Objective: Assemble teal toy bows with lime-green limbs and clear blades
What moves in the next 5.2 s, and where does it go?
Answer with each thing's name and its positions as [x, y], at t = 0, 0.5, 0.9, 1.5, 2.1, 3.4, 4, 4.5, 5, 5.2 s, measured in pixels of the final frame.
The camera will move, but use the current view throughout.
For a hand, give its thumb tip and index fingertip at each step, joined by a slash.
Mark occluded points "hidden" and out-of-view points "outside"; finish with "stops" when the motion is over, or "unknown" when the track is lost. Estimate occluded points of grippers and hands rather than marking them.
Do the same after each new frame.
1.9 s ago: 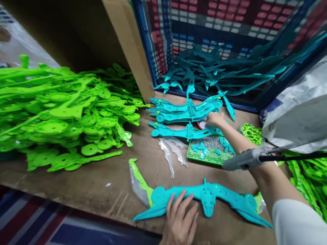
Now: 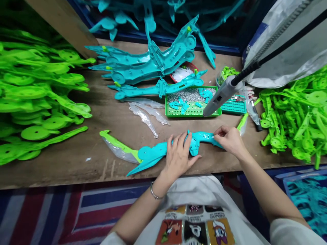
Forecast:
teal toy bow with lime-green limbs: [194, 142] [194, 142] [194, 142] [192, 139] [190, 135] [171, 151] [168, 158] [168, 157] [170, 157] [171, 157]
left hand: [200, 154]/[192, 133] [200, 155]/[193, 134] [197, 155]/[193, 135] [197, 148]/[188, 135] [141, 146]/[138, 131] [173, 166]/[160, 145] [227, 158]/[226, 152] [231, 156]/[224, 154] [243, 156]/[237, 153] [248, 158]/[244, 148]
right hand: [217, 136]/[215, 136] [214, 136]/[211, 137] [212, 135]/[212, 137] [237, 145]/[232, 139] [239, 138]/[236, 131] [227, 156]/[230, 147] [227, 160]/[230, 152] [239, 160]/[242, 148] [243, 157]/[246, 149] [253, 156]/[256, 149]

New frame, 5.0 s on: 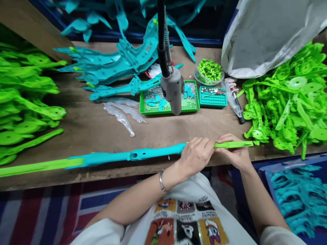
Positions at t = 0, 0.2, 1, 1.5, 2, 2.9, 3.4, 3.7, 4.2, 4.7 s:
teal toy bow with lime-green limbs: [136, 155] [135, 155] [135, 154] [136, 154] [142, 154] [164, 151] [170, 149] [174, 149] [172, 147] [173, 141]
left hand: [216, 150]/[212, 147] [220, 151]/[218, 142] [212, 148]/[212, 146] [181, 158]/[182, 135] [121, 163]/[123, 155] [182, 152]/[181, 146] [103, 169]/[92, 147] [105, 164]/[109, 155] [101, 164]/[109, 154] [167, 152]/[164, 132]
right hand: [216, 151]/[218, 143] [225, 149]/[227, 142] [213, 150]/[216, 143] [215, 148]/[218, 142] [215, 161]/[224, 163] [192, 151]/[187, 147] [180, 157]/[176, 137] [115, 165]/[110, 152] [116, 165]/[113, 151] [196, 143]/[194, 130]

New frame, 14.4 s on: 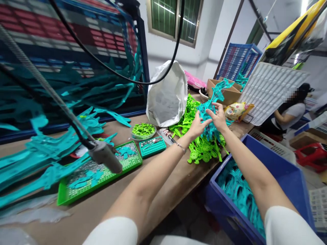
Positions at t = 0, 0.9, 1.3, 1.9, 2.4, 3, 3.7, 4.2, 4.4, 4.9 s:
teal bow half with LED wires: [213, 99] [202, 98] [162, 152] [91, 238] [97, 226] [100, 222] [101, 220] stops
left hand: [212, 121]/[201, 110] [197, 117]/[194, 111] [128, 206]/[131, 194] outside [103, 244]/[100, 213] [107, 239]/[98, 211] [108, 238]/[98, 210] [105, 237]/[94, 207] stops
right hand: [208, 110]/[212, 104] [210, 115]/[205, 111] [148, 214]/[133, 216] [154, 191]/[149, 190] [137, 195]/[128, 198] [152, 144]/[150, 144] [149, 145]/[150, 144] [130, 191]/[129, 192] [129, 192]/[126, 196] [126, 192]/[123, 194]

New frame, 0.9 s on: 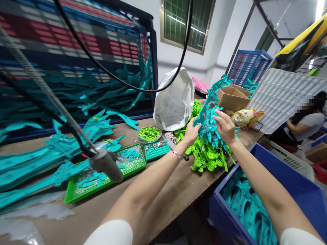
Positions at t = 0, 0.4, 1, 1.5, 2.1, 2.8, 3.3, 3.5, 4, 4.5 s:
teal bow half with LED wires: [209, 104] [160, 161] outside [82, 235] [88, 226] [86, 225] [83, 225] [83, 226] [85, 223] [77, 227]
left hand: [203, 123]/[200, 117] [128, 214]/[132, 200] outside outside/[101, 217] [105, 244]/[99, 213] [106, 244]/[99, 213] [103, 243]/[96, 209] [105, 243]/[98, 209] [103, 241]/[97, 207] [101, 244]/[94, 210]
right hand: [216, 122]/[211, 118] [147, 225]/[132, 226] [155, 199]/[150, 196] [138, 201]/[129, 203] [157, 148]/[155, 148] [153, 148]/[154, 147] [131, 195]/[131, 196] [130, 197]/[127, 200] [128, 196]/[125, 199] [146, 151]/[145, 153]

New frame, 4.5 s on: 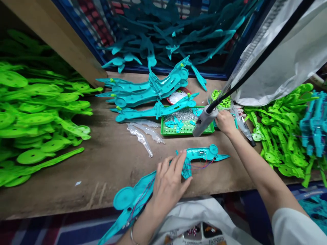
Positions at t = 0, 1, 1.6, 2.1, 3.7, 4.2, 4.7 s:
teal bow half with LED wires: [184, 161] [183, 161] [175, 159] [175, 161] [173, 165] stops
left hand: [186, 175]/[187, 151] [185, 175]/[185, 154] [180, 173]/[177, 150] [193, 180]/[192, 166] [103, 194]/[100, 183] [64, 224]/[49, 225] [163, 203]/[168, 200]
right hand: [216, 116]/[214, 117] [198, 156]/[195, 155] [212, 165]/[207, 155] [209, 177]/[209, 172] unknown

